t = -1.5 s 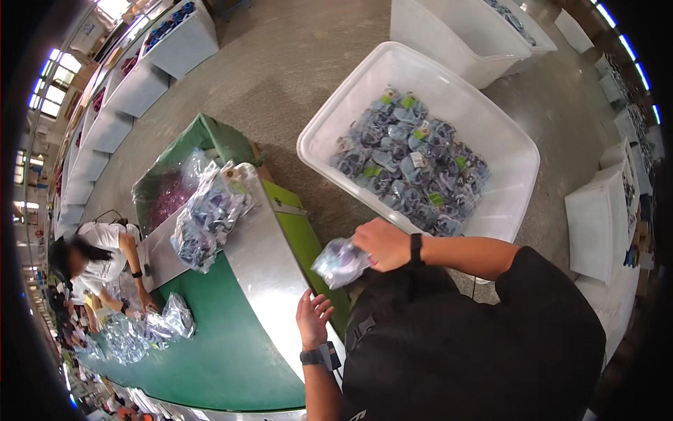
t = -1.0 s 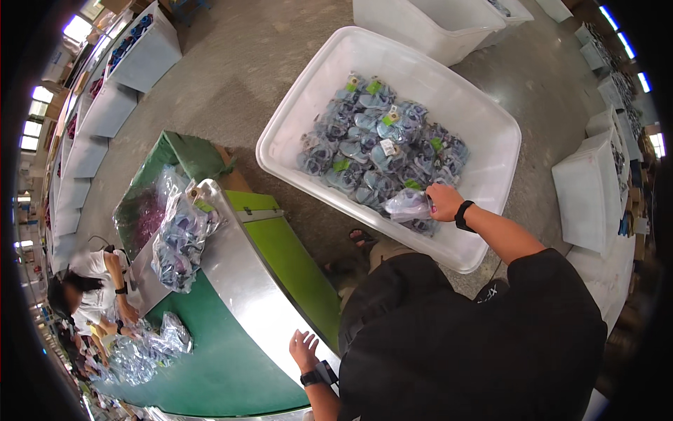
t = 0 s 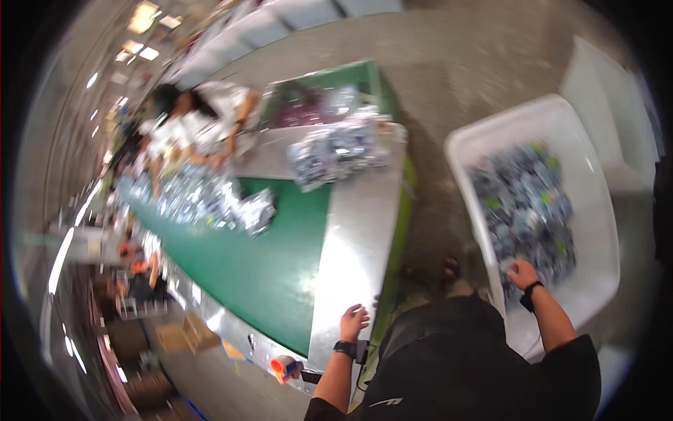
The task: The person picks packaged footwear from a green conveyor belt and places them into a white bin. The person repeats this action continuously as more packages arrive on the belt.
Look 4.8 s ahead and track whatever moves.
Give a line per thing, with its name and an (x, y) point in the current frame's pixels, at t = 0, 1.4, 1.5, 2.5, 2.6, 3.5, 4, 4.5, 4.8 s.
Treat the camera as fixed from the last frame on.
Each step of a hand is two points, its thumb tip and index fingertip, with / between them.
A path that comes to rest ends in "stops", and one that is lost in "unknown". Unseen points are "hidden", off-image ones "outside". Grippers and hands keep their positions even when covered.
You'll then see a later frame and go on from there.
bagged pair of blue-purple shoes: hidden (220, 210) (221, 211) (318, 304) (318, 304) (268, 305) (275, 312) (279, 299) (277, 294)
left hand: (363, 309)/(361, 306) (367, 348)/(374, 345) (368, 349)/(375, 346) (310, 319)/(308, 322) (310, 315)/(307, 318) (297, 304)/(268, 289) (301, 318)/(288, 297) (292, 321)/(288, 320) (291, 314)/(281, 304)
right hand: (509, 274)/(514, 268) (236, 234)/(229, 228) (238, 234)/(231, 228) (307, 273)/(306, 249) (303, 275)/(305, 250) (270, 314)/(274, 320) (256, 295)/(261, 299) (245, 279)/(248, 285) (234, 276)/(236, 282)

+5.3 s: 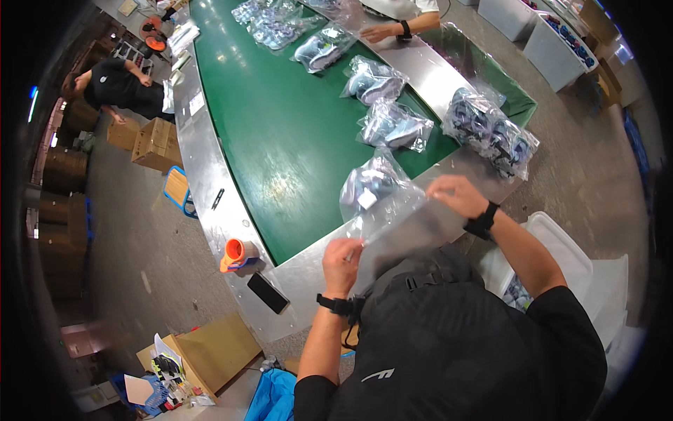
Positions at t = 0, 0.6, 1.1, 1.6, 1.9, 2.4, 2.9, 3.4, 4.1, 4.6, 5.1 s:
bagged pair of blue-purple shoes: (375, 192) (377, 206) (377, 207) (383, 205) (376, 208) (375, 207) (367, 198) (375, 197) (353, 243) (348, 250) (335, 271)
bagged pair of blue-purple shoes: (395, 126) (395, 126) (395, 126) (395, 126) (395, 126) (395, 126) (395, 126) (395, 126) (395, 126) (395, 126) (392, 177)
left hand: (359, 246)/(359, 243) (367, 268)/(366, 267) (385, 276)/(388, 279) (373, 264)/(381, 269) (357, 279)/(363, 284) (365, 268)/(370, 255) (325, 213)/(329, 220) (354, 203)/(348, 201) (340, 255)/(329, 254) (341, 261)/(332, 254) (330, 283)/(324, 276)
right hand: (437, 195)/(432, 196) (412, 252)/(407, 249) (386, 273)/(383, 269) (392, 273)/(390, 268) (517, 192)/(515, 193) (432, 238)/(419, 229) (389, 175)/(397, 187) (389, 185)/(387, 184) (413, 204)/(407, 193) (450, 164)/(454, 170) (414, 177)/(419, 154)

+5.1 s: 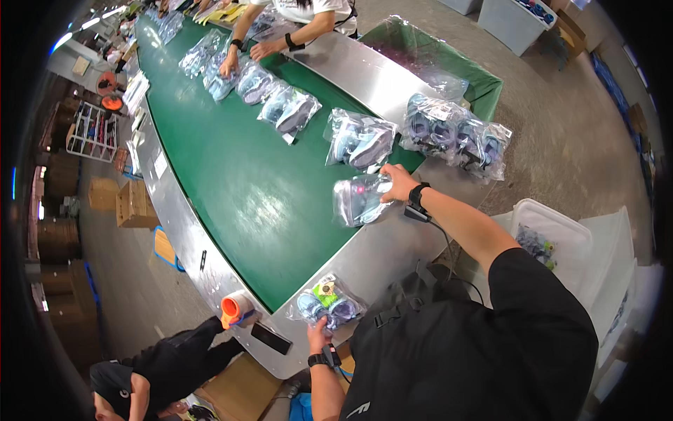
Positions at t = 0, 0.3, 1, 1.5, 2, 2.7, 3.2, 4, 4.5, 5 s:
bagged pair of blue-purple shoes: (327, 304) (328, 299) (349, 282) (343, 264) (388, 262) (441, 279) (487, 320) (529, 293) stops
bagged pair of blue-purple shoes: (363, 199) (361, 239) (401, 243) (454, 306) (502, 331) (544, 267) stops
bagged pair of blue-purple shoes: (360, 140) (360, 140) (360, 140) (360, 140) (360, 140) (360, 140) (360, 140) (360, 140) (378, 167) (386, 220)
left hand: (324, 317)/(318, 311) (326, 313)/(319, 308) (340, 288)/(348, 284) (356, 281)/(353, 269) (419, 290)/(419, 272) (486, 313)/(488, 304) (443, 309)/(441, 295) (357, 195)/(346, 186) (368, 177)/(349, 166) (347, 229)/(351, 209)
right hand: (383, 200)/(383, 174) (400, 241)/(391, 232) (418, 249)/(416, 238) (476, 327)/(484, 317) (521, 358)/(530, 353) (496, 322)/(484, 305) (515, 352)/(526, 338) (477, 342)/(480, 339) (477, 350)/(480, 346) (486, 327)/(489, 322)

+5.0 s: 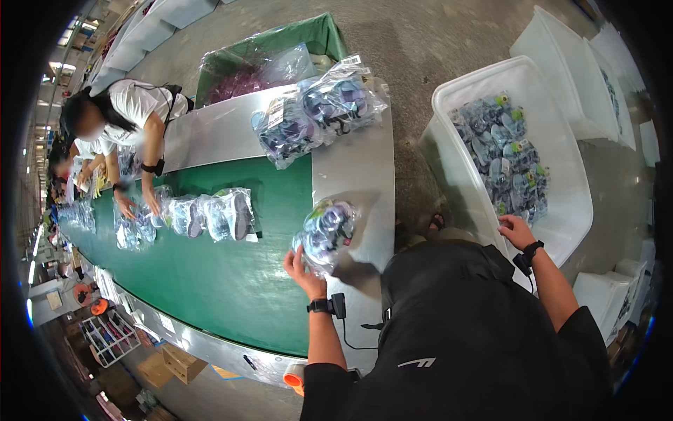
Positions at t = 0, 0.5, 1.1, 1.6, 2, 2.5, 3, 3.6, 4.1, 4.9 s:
bagged pair of blue-purple shoes: (325, 234) (350, 221) (474, 217) (527, 203) (531, 182) stops
bagged pair of blue-purple shoes: (228, 215) (228, 215) (228, 215) (228, 215) (228, 215) (228, 215) (261, 213) (308, 243) (318, 231) (549, 222)
left hand: (309, 262)/(296, 247) (344, 233)/(315, 229) (454, 218)/(459, 221) (395, 239)/(390, 238) (362, 260)/(354, 256) (297, 237)/(287, 234) (254, 224)/(246, 228) (286, 259)/(280, 249) (299, 241)/(294, 233) (462, 255)/(452, 238)
right hand: (501, 229)/(501, 221) (479, 218)/(478, 206) (480, 236)/(477, 219) (530, 227)/(532, 216) (499, 249)/(502, 244) (505, 238)/(506, 235) (502, 246)/(503, 239) (496, 244)/(497, 237) (484, 231)/(484, 223) (543, 226)/(542, 217)

